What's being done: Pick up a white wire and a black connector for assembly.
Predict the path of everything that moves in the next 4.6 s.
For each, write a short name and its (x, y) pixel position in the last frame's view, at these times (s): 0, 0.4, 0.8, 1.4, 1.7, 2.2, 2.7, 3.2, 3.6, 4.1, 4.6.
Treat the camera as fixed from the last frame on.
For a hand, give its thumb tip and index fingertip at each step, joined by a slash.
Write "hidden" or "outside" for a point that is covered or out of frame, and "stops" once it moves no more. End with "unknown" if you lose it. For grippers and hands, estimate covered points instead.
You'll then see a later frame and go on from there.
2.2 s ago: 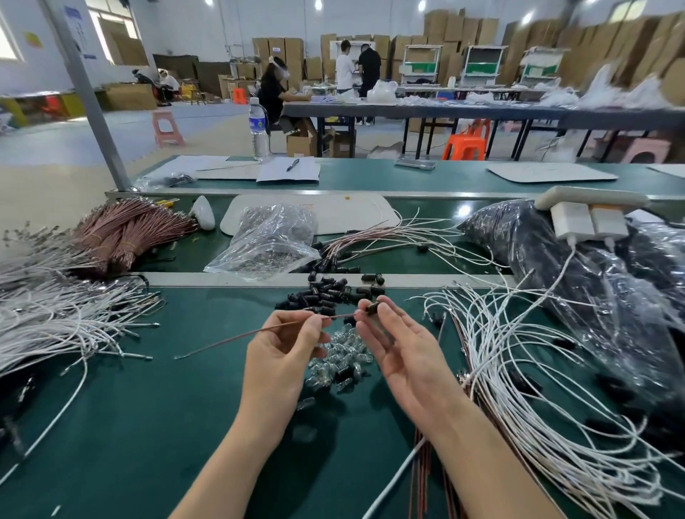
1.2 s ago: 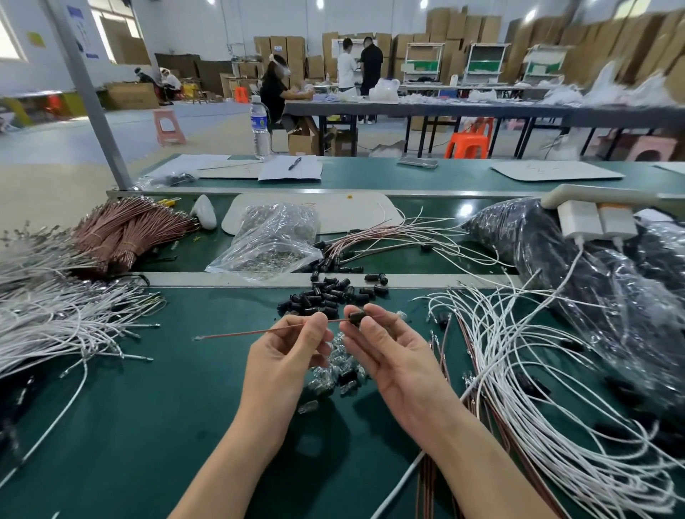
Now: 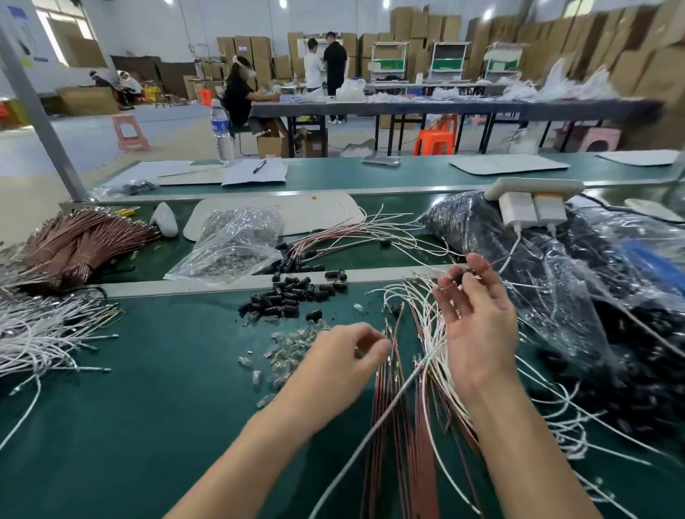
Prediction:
black connector sleeve: (461, 278) (502, 304) (502, 303) (478, 319) (472, 321) (380, 311) (366, 315) (372, 310) (369, 312) (350, 320) (345, 323)
brown wire: (508, 270) (571, 281) (574, 283) (541, 280) (509, 289) (416, 280) (393, 290) (389, 282) (385, 283) (372, 294) (357, 310)
white wire: hidden hidden hidden (463, 278) (373, 240) (245, 351) (241, 341) (269, 344) (257, 341) (251, 369) (247, 367)
left hand: (390, 343)/(393, 352) (423, 335)/(424, 346) (424, 341)/(423, 353) (432, 263)/(430, 284) (278, 197)/(290, 210) (243, 350)/(230, 328) (293, 333)/(297, 331) (298, 347)/(315, 340) (299, 342)/(303, 338) (322, 355)/(313, 358) (312, 343)/(300, 355)
right hand: (462, 278)/(463, 258) (507, 302)/(508, 285) (505, 305)/(507, 287) (480, 317)/(477, 301) (465, 321)/(462, 307) (384, 304)/(376, 293) (372, 312)/(362, 297) (373, 304)/(356, 298) (370, 308)/(353, 299) (350, 320)/(337, 307) (346, 322)/(333, 310)

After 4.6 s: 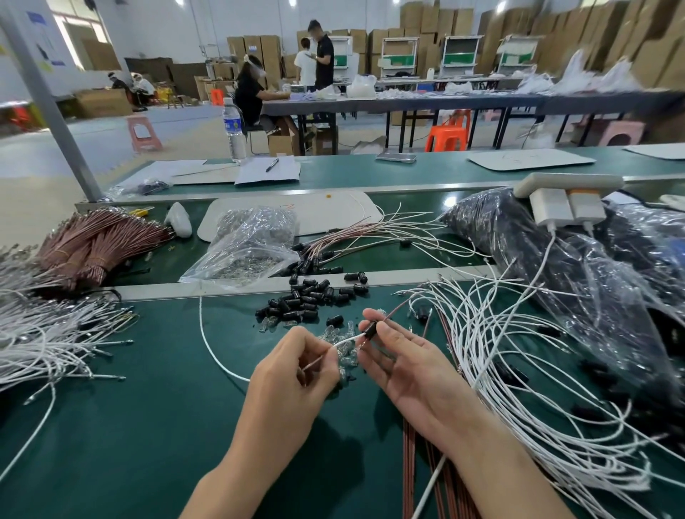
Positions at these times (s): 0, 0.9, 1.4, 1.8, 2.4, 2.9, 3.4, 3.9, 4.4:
black connector sleeve: (371, 331) (357, 339) (349, 344) (345, 341) (321, 337) (278, 328) (286, 316) (357, 336) (359, 337)
brown wire: (385, 318) (384, 324) (387, 332) (395, 326) (400, 321) (378, 310) (366, 298) (427, 312) (425, 314)
white wire: (268, 379) (266, 383) (264, 378) (267, 370) (357, 329) (421, 312) (404, 305) (454, 310) (452, 312)
left hand: (337, 354)/(324, 367) (341, 361)/(338, 364) (343, 355)/(347, 341) (342, 353)/(352, 337) (315, 351)/(325, 334) (269, 339)/(279, 324) (289, 328)/(290, 316) (343, 350)/(341, 332) (340, 348)/(345, 354)
right hand: (373, 330)/(358, 316) (361, 341)/(345, 322) (359, 339)/(343, 332) (365, 328)/(356, 319) (481, 288)/(470, 283) (566, 292)/(548, 289) (377, 324)/(358, 322) stops

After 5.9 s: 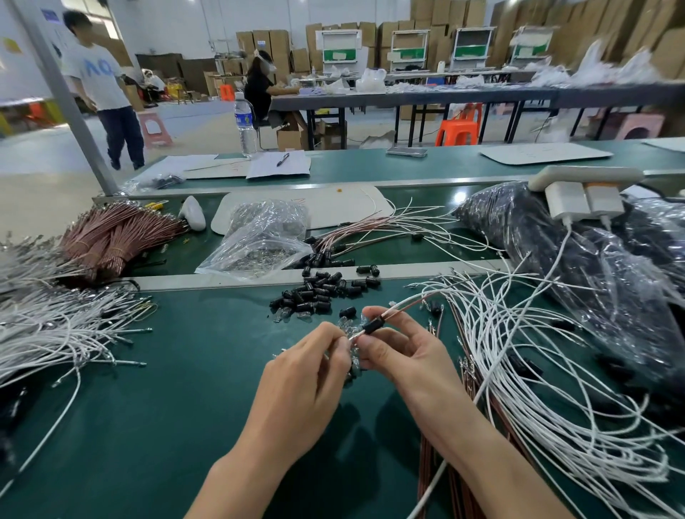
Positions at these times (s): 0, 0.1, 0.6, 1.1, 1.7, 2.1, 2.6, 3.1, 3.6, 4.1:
black connector sleeve: (374, 324) (374, 324) (372, 326) (382, 318) (381, 320) (378, 319) (378, 322) (385, 318) (384, 323) (403, 314)
brown wire: (427, 296) (426, 296) (423, 297) (429, 294) (428, 291) (429, 288) (431, 303) (438, 307) (442, 320) (454, 296)
white wire: (455, 291) (454, 291) (454, 287) (461, 283) (460, 281) (461, 281) (460, 288) (465, 290) (465, 297) (480, 294)
left hand: (348, 343)/(344, 360) (347, 344)/(343, 363) (350, 346)/(340, 369) (358, 339)/(360, 351) (357, 340)/(356, 347) (351, 340)/(357, 354) (346, 335)/(352, 353) (352, 333)/(359, 348) (349, 334)/(356, 349) (337, 361)/(325, 332)
right hand: (358, 341)/(359, 314) (358, 342)/(357, 314) (357, 341)/(357, 319) (360, 334)/(363, 305) (362, 334)/(366, 298) (362, 340)/(370, 296) (353, 338)/(345, 340) (364, 329)/(351, 334) (361, 332)/(347, 337) (381, 320)/(370, 329)

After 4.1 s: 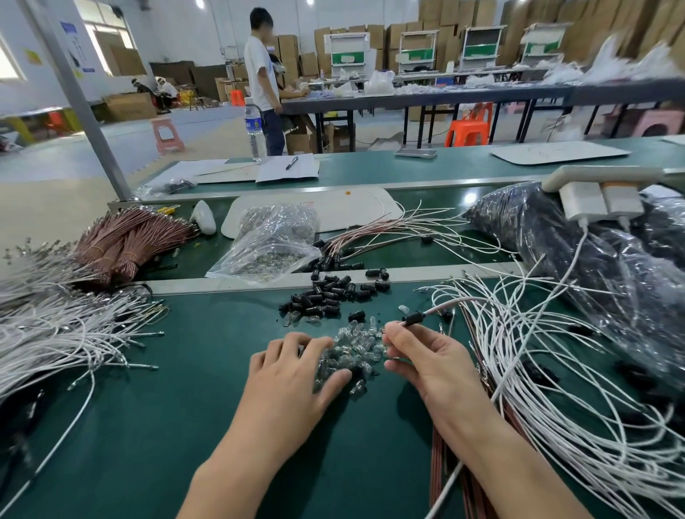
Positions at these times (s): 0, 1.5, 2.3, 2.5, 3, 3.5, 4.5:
black connector sleeve: (413, 319) (405, 323) (409, 323) (409, 323) (411, 326) (411, 327) (400, 332)
brown wire: (466, 301) (458, 307) (461, 309) (461, 309) (461, 312) (462, 313) (456, 322)
white wire: (492, 299) (487, 308) (490, 311) (489, 311) (490, 313) (490, 314) (483, 318)
left hand: (346, 366)/(334, 336) (356, 330)/(362, 332) (367, 342)/(376, 325) (368, 342)/(377, 327) (365, 343)/(372, 328) (365, 347)/(376, 329) (366, 351)/(368, 335)
right hand: (391, 326)/(379, 334) (381, 331)/(372, 338) (385, 327)/(369, 334) (385, 328)/(369, 334) (384, 332)/(371, 336) (384, 332)/(371, 336) (372, 338)/(358, 341)

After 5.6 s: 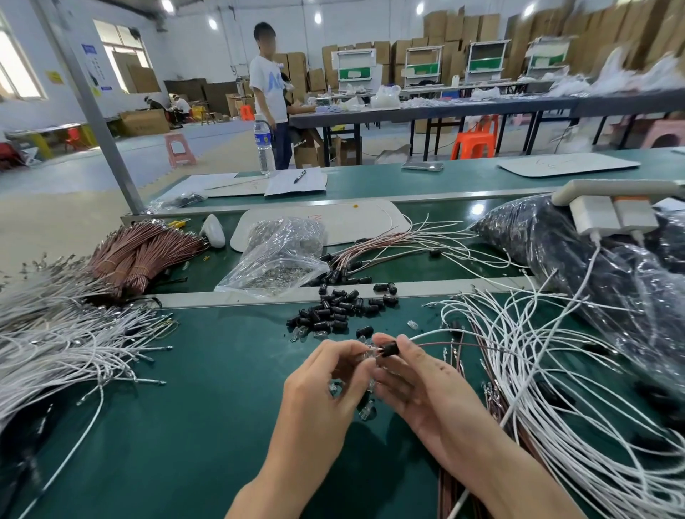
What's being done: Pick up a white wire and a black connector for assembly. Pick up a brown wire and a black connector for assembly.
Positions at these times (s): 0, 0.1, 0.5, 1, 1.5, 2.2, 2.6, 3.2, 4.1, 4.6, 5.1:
black connector sleeve: (389, 349) (384, 352) (377, 357) (363, 354) (350, 354) (343, 359) (301, 337) hidden hidden hidden hidden
brown wire: (455, 344) (456, 344) (450, 339) (452, 347) (442, 351) (435, 349) (394, 335) (403, 203) hidden hidden hidden
white wire: (478, 333) (480, 334) (473, 329) (473, 329) (467, 334) (461, 337) (429, 333) (438, 190) hidden hidden hidden
clear plastic insert: (371, 352) (369, 355) (364, 360) (348, 356) hidden hidden hidden hidden hidden hidden hidden
brown wire: hidden hidden hidden hidden hidden hidden hidden hidden (462, 435) (300, 325) (280, 326)
left hand: (374, 363)/(374, 354) (373, 365)/(374, 356) (364, 371)/(371, 356) (379, 362)/(371, 356) (366, 356)/(356, 380) (355, 359)/(354, 387) (322, 328)/(332, 344) (330, 222)/(317, 227) (463, 378)/(455, 406) (256, 302)/(271, 312) (236, 329)/(247, 332)
right hand: (396, 340)/(367, 341) (391, 342)/(361, 342) (382, 345)/(354, 343) (390, 347)/(379, 341) (385, 349)/(371, 346) (386, 352)/(370, 352) (418, 329)/(400, 323) (442, 179)/(435, 193) (483, 275)/(477, 257) (388, 312)/(368, 300) (387, 304)/(377, 291)

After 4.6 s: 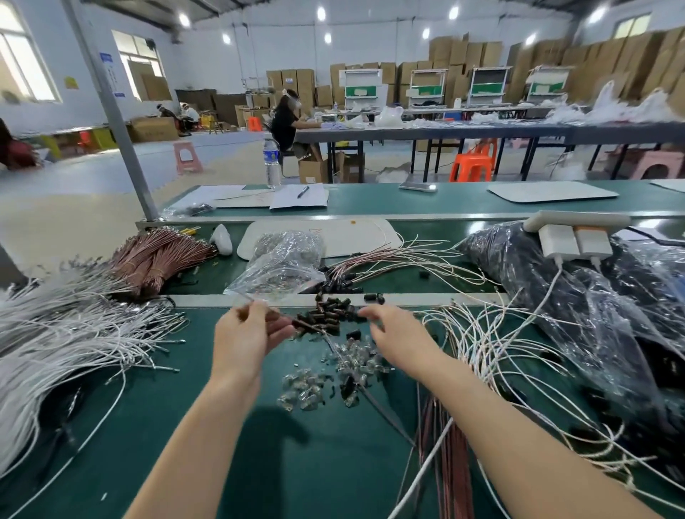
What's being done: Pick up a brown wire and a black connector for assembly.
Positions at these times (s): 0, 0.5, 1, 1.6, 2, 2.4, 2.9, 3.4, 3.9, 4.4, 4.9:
brown wire: (298, 324) (280, 325) (306, 333) (301, 330) (306, 332) (344, 340) (456, 300) (547, 309) (559, 306) (481, 307) (463, 317)
black connector sleeve: hidden (369, 308) (379, 327) (382, 327) (373, 327) (352, 336) (439, 306) (511, 315) (513, 311) (463, 315) (450, 326)
white wire: hidden hidden hidden hidden hidden hidden hidden hidden (464, 369) (343, 359) (292, 348)
left hand: (262, 303)/(274, 312) (243, 326)/(252, 328) (275, 330)/(276, 332) (268, 329)/(269, 332) (275, 329)/(277, 332) (326, 344)/(325, 344) (352, 360)/(349, 361) (459, 361)/(447, 373) (455, 331)/(453, 347) (344, 266)/(342, 282) (318, 262)/(311, 280)
right hand: (374, 318)/(357, 307) (373, 311)/(366, 299) (383, 330)/(380, 320) (384, 331)/(382, 320) (376, 333)/(374, 319) (353, 341)/(348, 323) (439, 310)/(437, 290) (510, 314)/(513, 296) (512, 313)/(512, 293) (462, 317)/(458, 295) (444, 328)/(438, 308)

